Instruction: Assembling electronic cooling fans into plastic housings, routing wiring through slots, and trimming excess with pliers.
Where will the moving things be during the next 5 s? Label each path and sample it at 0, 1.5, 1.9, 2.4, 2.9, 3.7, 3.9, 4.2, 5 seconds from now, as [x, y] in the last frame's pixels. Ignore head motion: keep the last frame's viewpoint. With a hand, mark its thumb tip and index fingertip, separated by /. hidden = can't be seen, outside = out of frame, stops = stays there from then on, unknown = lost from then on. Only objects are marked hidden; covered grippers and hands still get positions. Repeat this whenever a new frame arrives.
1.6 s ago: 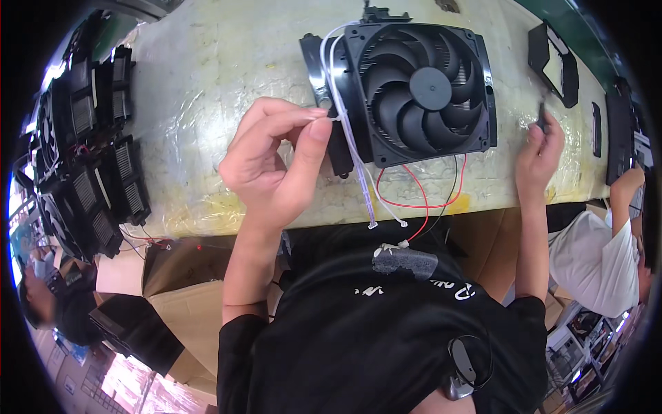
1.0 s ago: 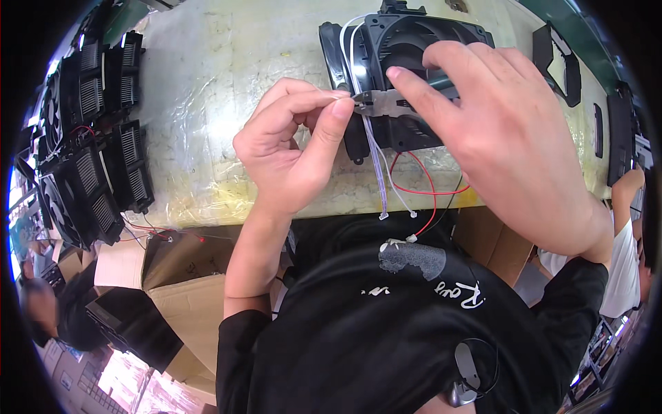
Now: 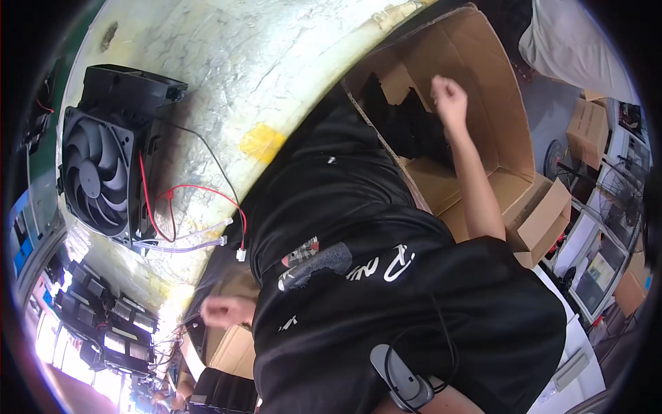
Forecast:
black cooling fan with heatsink and wires: [114, 166] [114, 166] [114, 166] [114, 166] [144, 139] [163, 185] [159, 173] [169, 157] [200, 154]
large black plastic housing: [405, 122] [474, 111] [577, 272] hidden [33, 257] [113, 159] [109, 163] [112, 162] [119, 161]
left hand: [203, 300]/[205, 300] [391, 93]/[383, 95] [610, 329]/[593, 186] unknown
right hand: [440, 79]/[436, 83] [522, 165]/[525, 165] [594, 297]/[602, 283] [163, 135]/[108, 143] [219, 97]/[100, 112] [121, 129]/[108, 157] [126, 147]/[118, 150] [149, 129]/[136, 136] [188, 150]/[162, 138]

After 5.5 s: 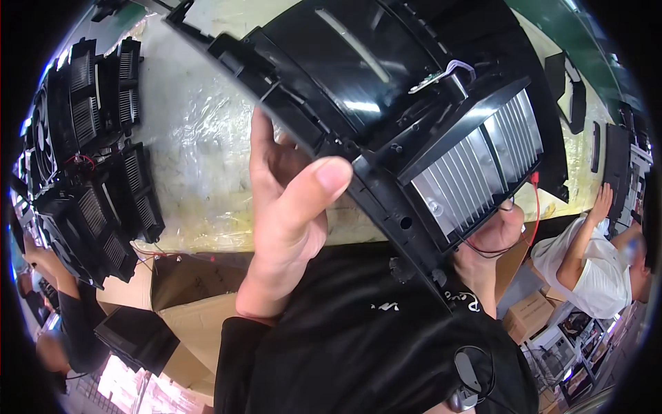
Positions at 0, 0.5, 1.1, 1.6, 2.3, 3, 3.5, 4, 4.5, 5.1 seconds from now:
black cooling fan with heatsink and wires: [460, 166] [452, 150] [434, 137] [422, 115] hidden hidden hidden hidden hidden hidden
large black plastic housing: [357, 78] [359, 106] [379, 186] [391, 173] hidden [561, 27] stops
black cooling fan with heatsink and wires: hidden hidden hidden hidden hidden outside hidden [606, 168] [567, 235] [454, 153]
left hand: [337, 169]/[297, 83] [328, 116]/[314, 64] [264, 70]/[318, 58] [305, 175]/[335, 135] unknown
right hand: [505, 203]/[479, 161] [497, 195]/[467, 157] [483, 271]/[457, 175] [563, 195]/[553, 178] unknown

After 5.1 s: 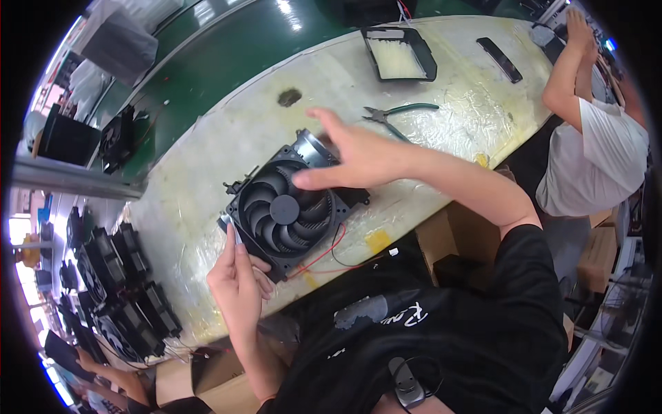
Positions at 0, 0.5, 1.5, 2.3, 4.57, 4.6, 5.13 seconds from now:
white zip tie: hidden hidden hidden [278, 167] [243, 234] [246, 239] [264, 255]
left hand: [240, 246]/[233, 221] [254, 252]/[241, 228] [255, 252]/[240, 227] [262, 250]/[252, 225] [255, 261]/[255, 238] [254, 262]/[255, 239] [273, 269]/[265, 245]
right hand: [306, 170]/[313, 119] [402, 57]/[392, 53] [412, 54]/[401, 49] [270, 152]/[263, 143] [224, 202]/[224, 201] [227, 206]/[226, 204] [262, 238]/[253, 237]

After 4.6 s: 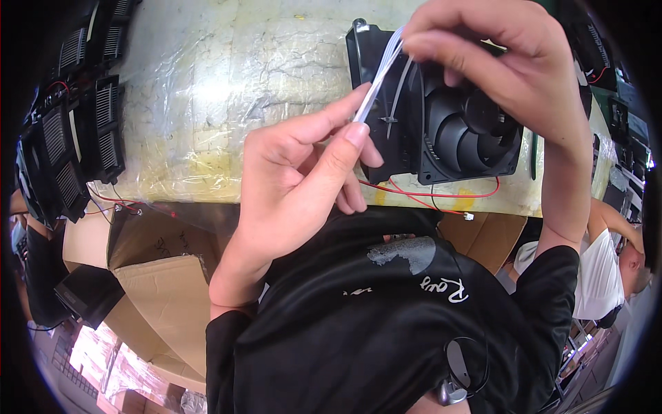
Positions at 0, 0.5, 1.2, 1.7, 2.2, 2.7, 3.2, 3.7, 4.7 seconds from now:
green-handled cutting pliers: [534, 155] [534, 155] [534, 155] [534, 155] [534, 155] [534, 155] [534, 155] [535, 141] [535, 130]
white zip tie: [398, 95] [380, 132] [387, 111] [408, 123] [407, 121] [406, 123] [404, 116] [408, 144] [376, 137]
left hand: [360, 132]/[370, 97] [362, 156]/[376, 115] [385, 134]/[390, 106] [399, 139]/[400, 112] [403, 137]/[387, 89] [402, 137]/[389, 83] [400, 128]/[382, 79] [395, 151]/[398, 135] [364, 126]/[379, 114]
right hand: [428, 31]/[425, 27] [415, 114]/[407, 101] [445, 117]/[420, 95] [433, 115]/[417, 99] [436, 118]/[417, 105] [439, 125]/[424, 113] [428, 117]/[423, 104] [432, 151]/[432, 139] [523, 143]/[545, 123]

